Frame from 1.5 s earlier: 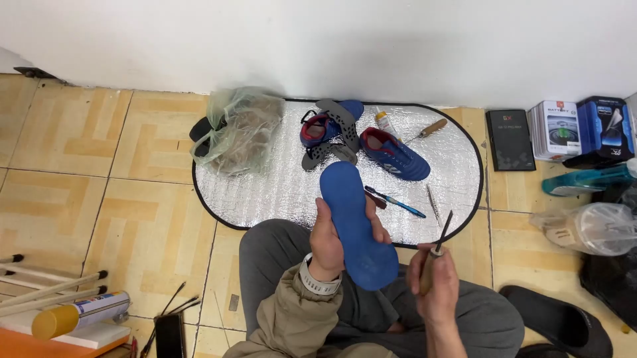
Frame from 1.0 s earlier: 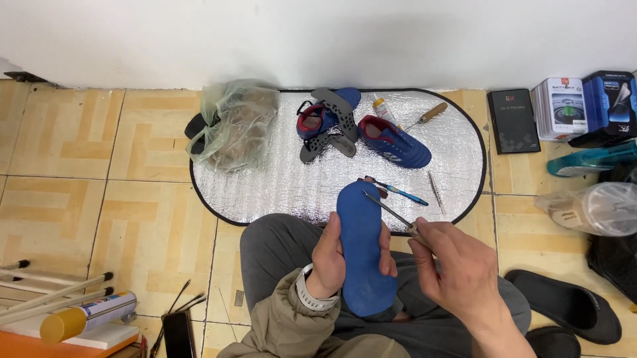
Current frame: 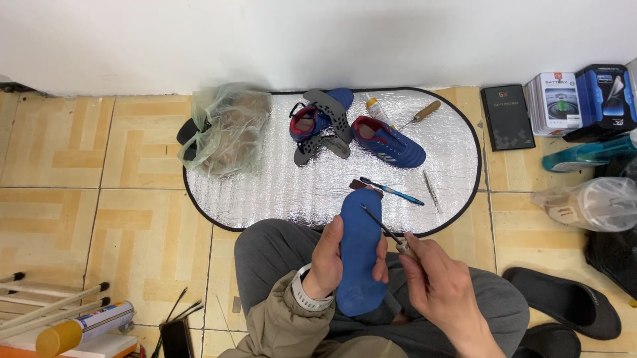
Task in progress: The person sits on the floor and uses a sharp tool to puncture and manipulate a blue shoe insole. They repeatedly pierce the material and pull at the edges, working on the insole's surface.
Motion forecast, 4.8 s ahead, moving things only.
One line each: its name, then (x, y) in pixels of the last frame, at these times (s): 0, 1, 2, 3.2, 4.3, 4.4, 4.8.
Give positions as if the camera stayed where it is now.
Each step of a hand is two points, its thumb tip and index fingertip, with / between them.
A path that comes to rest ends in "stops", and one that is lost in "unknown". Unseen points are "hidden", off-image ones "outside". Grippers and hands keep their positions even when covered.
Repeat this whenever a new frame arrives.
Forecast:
blue shoe insole: (360, 253) (365, 258) (359, 254) (370, 261) (364, 237) (366, 238) (370, 242)
wooden-handled awl with dark shaft: (400, 243) (396, 245) (392, 255) (397, 248) (373, 261) (376, 256) (381, 247)
left hand: (337, 218)/(382, 235) (342, 221)/(381, 234) (338, 219)/(376, 239) (355, 223)/(386, 252) (347, 212)/(363, 181) (349, 216)/(363, 182) (352, 223)/(383, 215)
right hand: (407, 258)/(407, 234) (401, 259)/(402, 241) (393, 265)/(400, 248) (402, 263)/(402, 248) (371, 280)/(387, 261) (372, 273)/(385, 257) (382, 267)/(389, 252)

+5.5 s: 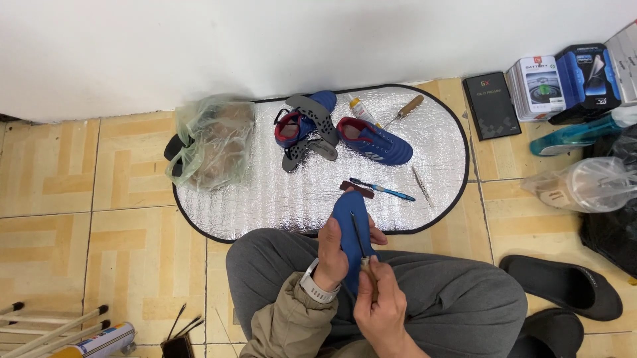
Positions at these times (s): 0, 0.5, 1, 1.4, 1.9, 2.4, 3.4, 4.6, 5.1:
wooden-handled awl with dark shaft: (364, 260) (370, 256) (373, 249) (372, 260) (372, 256) (365, 266) (368, 263) (368, 254) (360, 270)
left hand: (332, 222)/(361, 200) (337, 224)/(375, 219) (335, 225)/(376, 226) (333, 220)/(375, 223) (334, 222)/(375, 221) (320, 213)/(364, 211) (330, 212)/(372, 213) (338, 214)/(385, 221) (324, 200)/(359, 177)

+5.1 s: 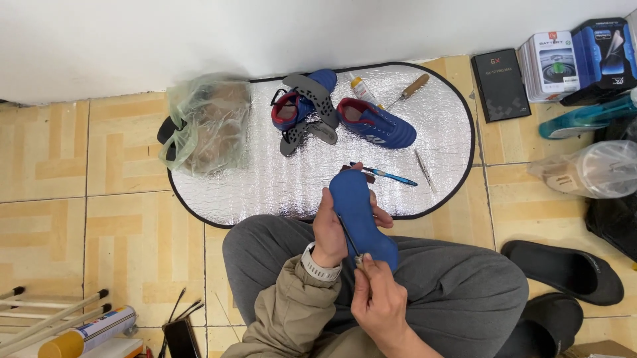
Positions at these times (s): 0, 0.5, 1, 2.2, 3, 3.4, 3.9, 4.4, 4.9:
wooden-handled awl with dark shaft: (358, 258) (361, 253) (368, 232) (375, 243) (379, 242) (374, 254) (375, 239) stops
left hand: (322, 186)/(359, 162) (332, 189)/(365, 167) (338, 198)/(382, 205) (332, 205)/(374, 203) (338, 206)/(381, 207) (334, 203)/(378, 204) (336, 207)/(378, 209) (336, 206)/(382, 209) (338, 209)/(374, 203)
right hand: (359, 270)/(364, 256) (361, 267)/(366, 253) (368, 249)/(374, 233) (376, 256)/(382, 241) (380, 255)/(387, 244) (376, 263)/(382, 249) (375, 253)/(382, 240) stops

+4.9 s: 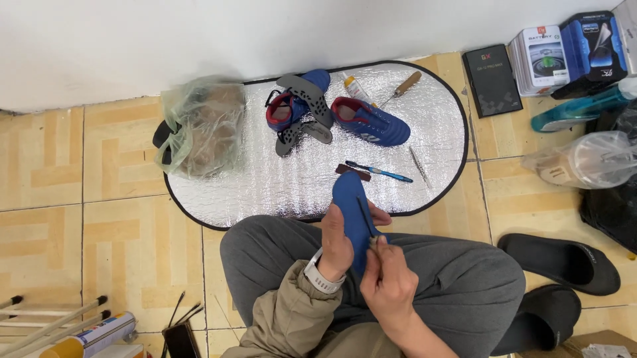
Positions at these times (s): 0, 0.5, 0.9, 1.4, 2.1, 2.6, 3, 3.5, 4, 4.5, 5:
blue shoe insole: (355, 222) (358, 227) (357, 225) (356, 227) (362, 228) (360, 225) (364, 225) (359, 225) (366, 196) (355, 172) (341, 163)
wooden-handled awl with dark shaft: (372, 239) (375, 237) (377, 239) (375, 241) (376, 237) (373, 243) (380, 237) (373, 243) (380, 216) (362, 197) (352, 184)
left hand: (332, 210)/(368, 202) (337, 214)/(375, 213) (335, 209)/(374, 211) (337, 212)/(376, 214) (338, 212)/(381, 217) (338, 210)/(379, 212) (340, 213)/(384, 218) (335, 210)/(381, 216) (334, 166)/(384, 157) (314, 136)/(356, 115) (305, 143)/(345, 124)
right hand: (372, 256)/(377, 243) (376, 250)/(384, 235) (377, 258)/(382, 245) (377, 254)/(384, 238) (374, 254)/(380, 242) (373, 252)/(380, 238) (377, 256)/(384, 242) (375, 250)/(377, 239) (385, 231)/(390, 217) (364, 207)/(370, 189) (355, 197)/(358, 179)

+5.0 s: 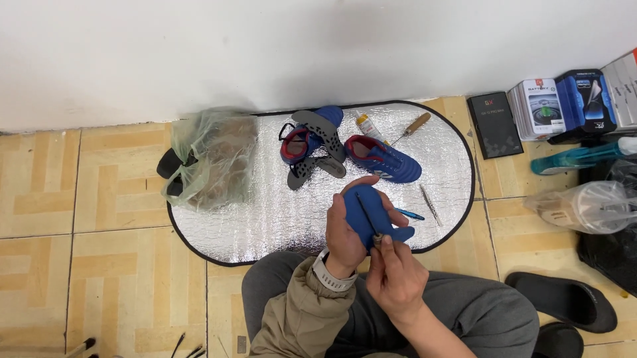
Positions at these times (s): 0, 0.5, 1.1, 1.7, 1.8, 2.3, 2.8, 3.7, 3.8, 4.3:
blue shoe insole: (370, 218) (373, 219) (377, 224) (375, 225) (375, 223) (378, 224) (375, 228) (381, 259) (381, 266) (386, 279)
wooden-handled awl with dark shaft: (377, 238) (375, 243) (378, 243) (379, 245) (378, 247) (382, 242) (378, 252) (410, 277) (415, 278) (411, 287)
left hand: (334, 197)/(374, 178) (338, 198)/(374, 181) (344, 203)/(380, 188) (341, 206)/(376, 185) (341, 204)/(374, 184) (345, 208)/(377, 187) (340, 204)/(373, 183) (338, 235)/(379, 216) (339, 244)/(380, 221) (347, 272)/(385, 239)
right hand: (379, 249)/(386, 234) (376, 256)/(383, 241) (377, 257)/(384, 244) (379, 257)/(386, 246) (378, 259)/(386, 245) (380, 256)/(388, 244) (376, 260)/(385, 248) (412, 287)/(420, 265) (414, 287)/(420, 266) (410, 290)/(411, 273)

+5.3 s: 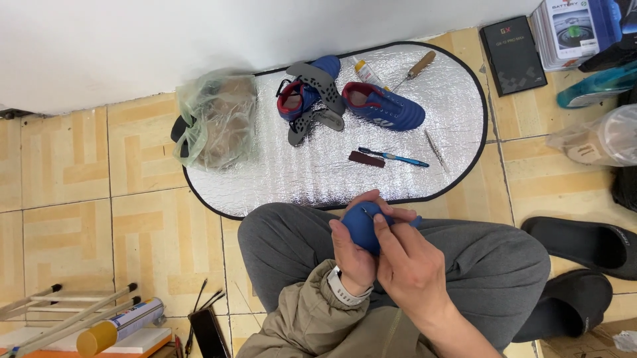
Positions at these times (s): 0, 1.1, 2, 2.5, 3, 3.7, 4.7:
blue shoe insole: (365, 226) (363, 231) (368, 224) (363, 227) (363, 231) (369, 227) (352, 218)
left hand: (331, 226)/(377, 192) (329, 233)/(375, 198) (334, 229)/(377, 194) (334, 232)/(377, 196) (335, 231)/(377, 199) (337, 234)/(382, 200) (323, 189)/(308, 173)

